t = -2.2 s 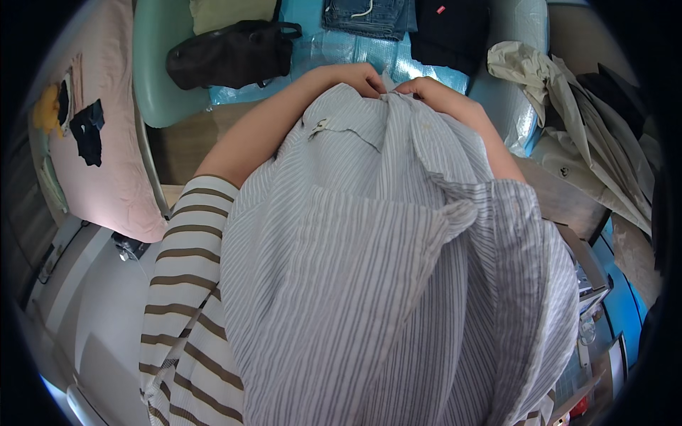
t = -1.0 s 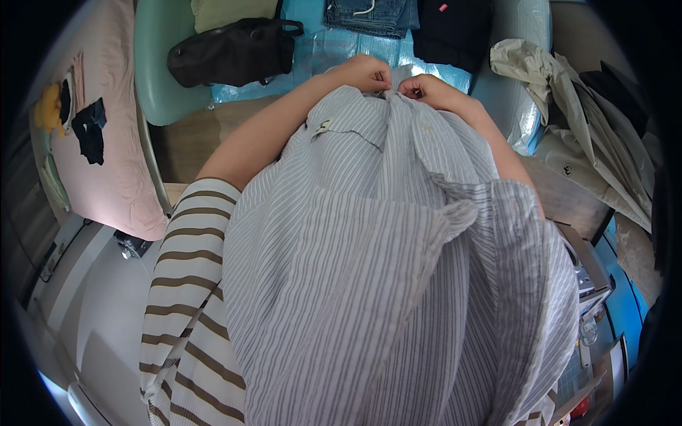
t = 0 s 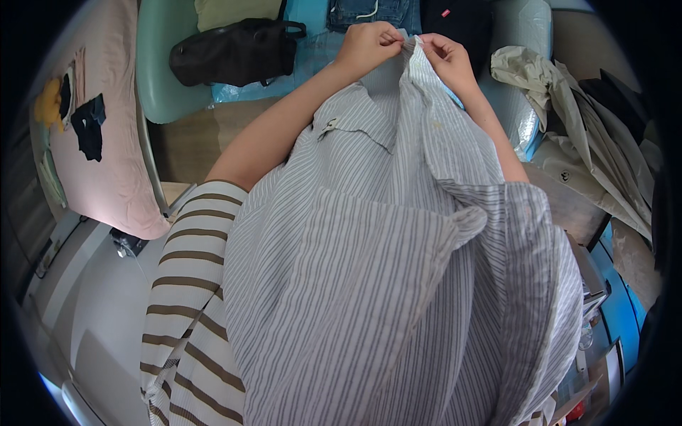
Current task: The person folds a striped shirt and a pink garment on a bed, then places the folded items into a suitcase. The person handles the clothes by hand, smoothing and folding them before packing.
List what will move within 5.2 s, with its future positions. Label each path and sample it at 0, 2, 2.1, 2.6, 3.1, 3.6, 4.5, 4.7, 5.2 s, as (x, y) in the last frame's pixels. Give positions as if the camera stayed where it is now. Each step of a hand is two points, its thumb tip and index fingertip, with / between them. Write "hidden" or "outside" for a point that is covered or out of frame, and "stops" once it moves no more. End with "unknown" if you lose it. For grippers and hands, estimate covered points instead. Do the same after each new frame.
light striped button-up shirt: (394, 256) (392, 261) (391, 261) (389, 262) (389, 261) (388, 257) (396, 91) (400, 87) (387, 8)
left hand: (399, 43)/(399, 38) (395, 58)/(395, 54) (394, 57)/(394, 53) (398, 57)/(397, 55) (407, 62)/(407, 61) (361, 81)/(365, 72) (290, 101)/(311, 98) (311, 82)/(321, 81) (211, 25)/(227, 16)
right hand: (418, 46)/(414, 40) (407, 67)/(409, 59) (406, 67)/(408, 59) (407, 64)/(411, 60) (419, 68)/(412, 62) (451, 99)/(447, 83) (510, 116)/(506, 118) (502, 121)/(507, 110) (549, 132)/(546, 130)

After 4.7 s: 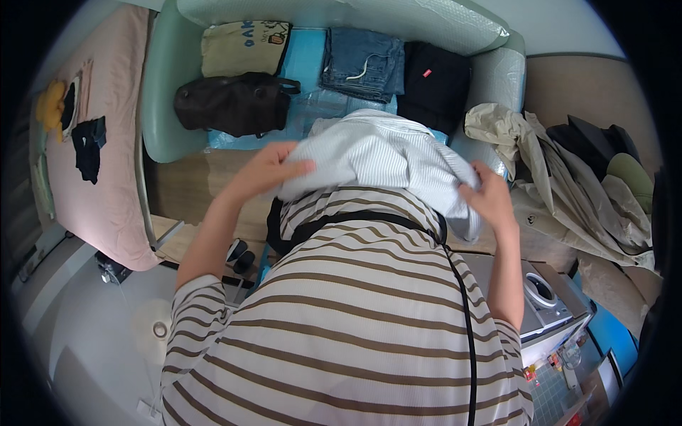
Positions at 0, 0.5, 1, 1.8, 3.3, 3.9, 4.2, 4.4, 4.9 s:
light striped button-up shirt: (378, 160) (372, 98) (359, 143) (429, 65) (350, 88) (357, 100) (371, 89) (366, 104) (384, 106)
left hand: (304, 155)/(312, 153) (226, 99)/(239, 89) (319, 184)/(312, 185) (305, 39)/(299, 39) (290, 132)/(286, 129) (261, 112)/(266, 114) (255, 108)/(261, 112) (281, 150)/(283, 159) (303, 170)/(295, 169)
right hand: (467, 182)/(473, 171) (508, 189)/(505, 187) (430, 210)/(438, 212) (560, 108)/(559, 107) (439, 130)/(443, 128) (405, 151)/(407, 156) (477, 136)/(469, 135) (460, 146)/(456, 156) (481, 141)/(477, 135)

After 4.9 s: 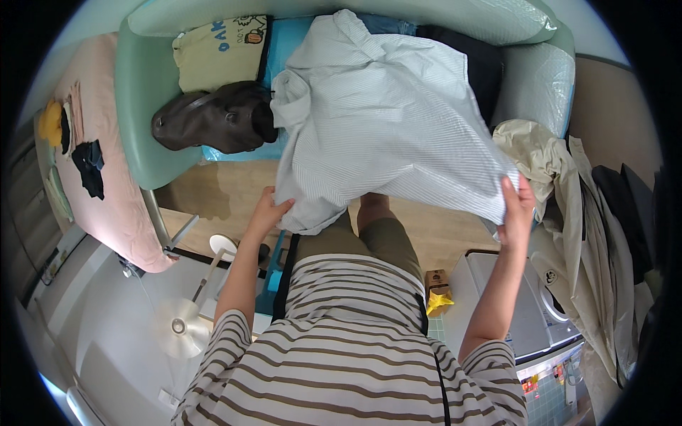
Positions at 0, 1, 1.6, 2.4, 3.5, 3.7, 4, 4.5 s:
light striped button-up shirt: (378, 122) (397, 101) (382, 92) (374, 73) (387, 92) (389, 93) (395, 98) (395, 109)
left hand: (291, 196)/(284, 191) (242, 159)/(254, 150) (270, 132)/(282, 128) (300, 110)/(290, 100) (320, 95)/(314, 78) (313, 92)/(306, 87) (294, 93)/(295, 90) (289, 126)/(293, 113)
right hand: (503, 179)/(498, 168) (568, 185)/(569, 173) (492, 153)/(493, 148) (365, 100)/(383, 88) (464, 145)/(477, 144) (475, 145)/(475, 149) (499, 172)/(490, 172) (500, 178)/(499, 172)

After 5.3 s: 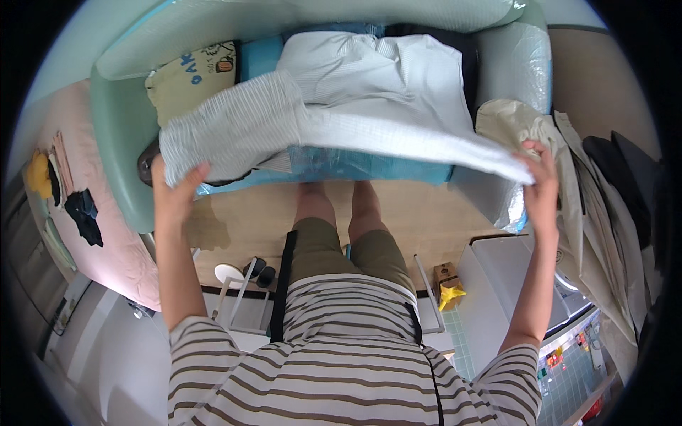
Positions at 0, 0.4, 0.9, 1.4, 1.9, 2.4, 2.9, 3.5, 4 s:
light striped button-up shirt: (352, 106) outside (356, 116) (364, 115) (356, 93) (364, 97) (359, 112) (355, 107) (355, 121)

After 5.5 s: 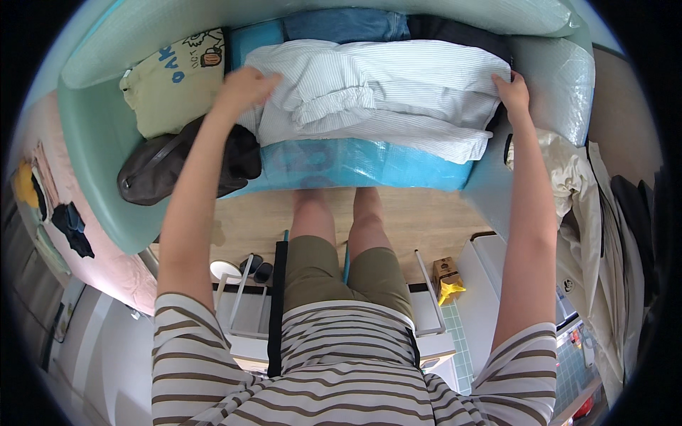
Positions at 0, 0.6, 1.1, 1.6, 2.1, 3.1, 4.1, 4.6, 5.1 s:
light striped button-up shirt: (375, 96) (370, 96) (374, 100) (371, 93) (378, 91) (364, 92) (334, 96) (326, 88) (335, 88)
left hand: (283, 76)/(265, 85) (285, 83)/(280, 87) (259, 73)/(254, 55) (273, 45)/(270, 39) (366, 114)/(370, 75) (379, 98)/(380, 78) (362, 119)/(362, 90) (332, 126)/(309, 102) (326, 122)/(315, 108)
right hand: (495, 75)/(509, 74) (505, 84)/(496, 83) (486, 107)/(494, 109) (493, 70)/(494, 70) (482, 97)/(502, 100) (451, 100)/(463, 90) (434, 83)/(431, 77) (428, 124)/(428, 113) (374, 131)/(394, 134)

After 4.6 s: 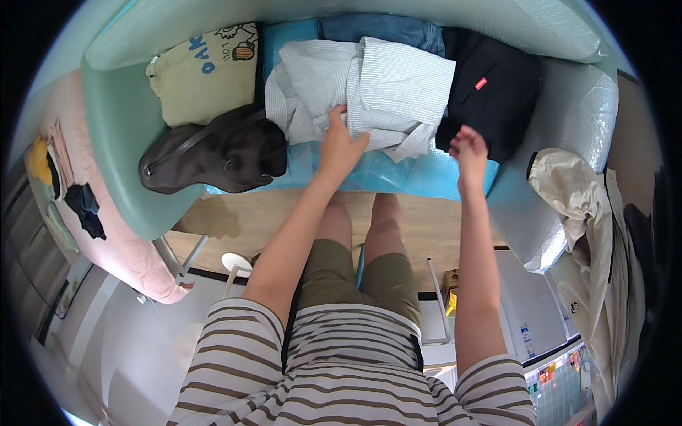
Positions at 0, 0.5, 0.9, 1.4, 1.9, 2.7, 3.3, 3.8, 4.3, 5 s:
left hand: (364, 132)/(343, 106) (359, 129)/(348, 112) (358, 135)/(365, 128) (354, 161)/(353, 159) (350, 167)/(351, 155) (364, 132)/(365, 139) (348, 107)/(357, 110) (376, 126)/(354, 110) (351, 112)/(329, 102) (360, 145)/(343, 141)
right hand: (457, 138)/(457, 128) (403, 141)/(422, 145) (429, 161)/(418, 160) (415, 125)/(397, 119) (423, 127)/(422, 135) (391, 102)/(397, 85) (410, 123)/(398, 97) (415, 163)/(434, 152) (395, 164)/(419, 156) (418, 159)/(422, 160)

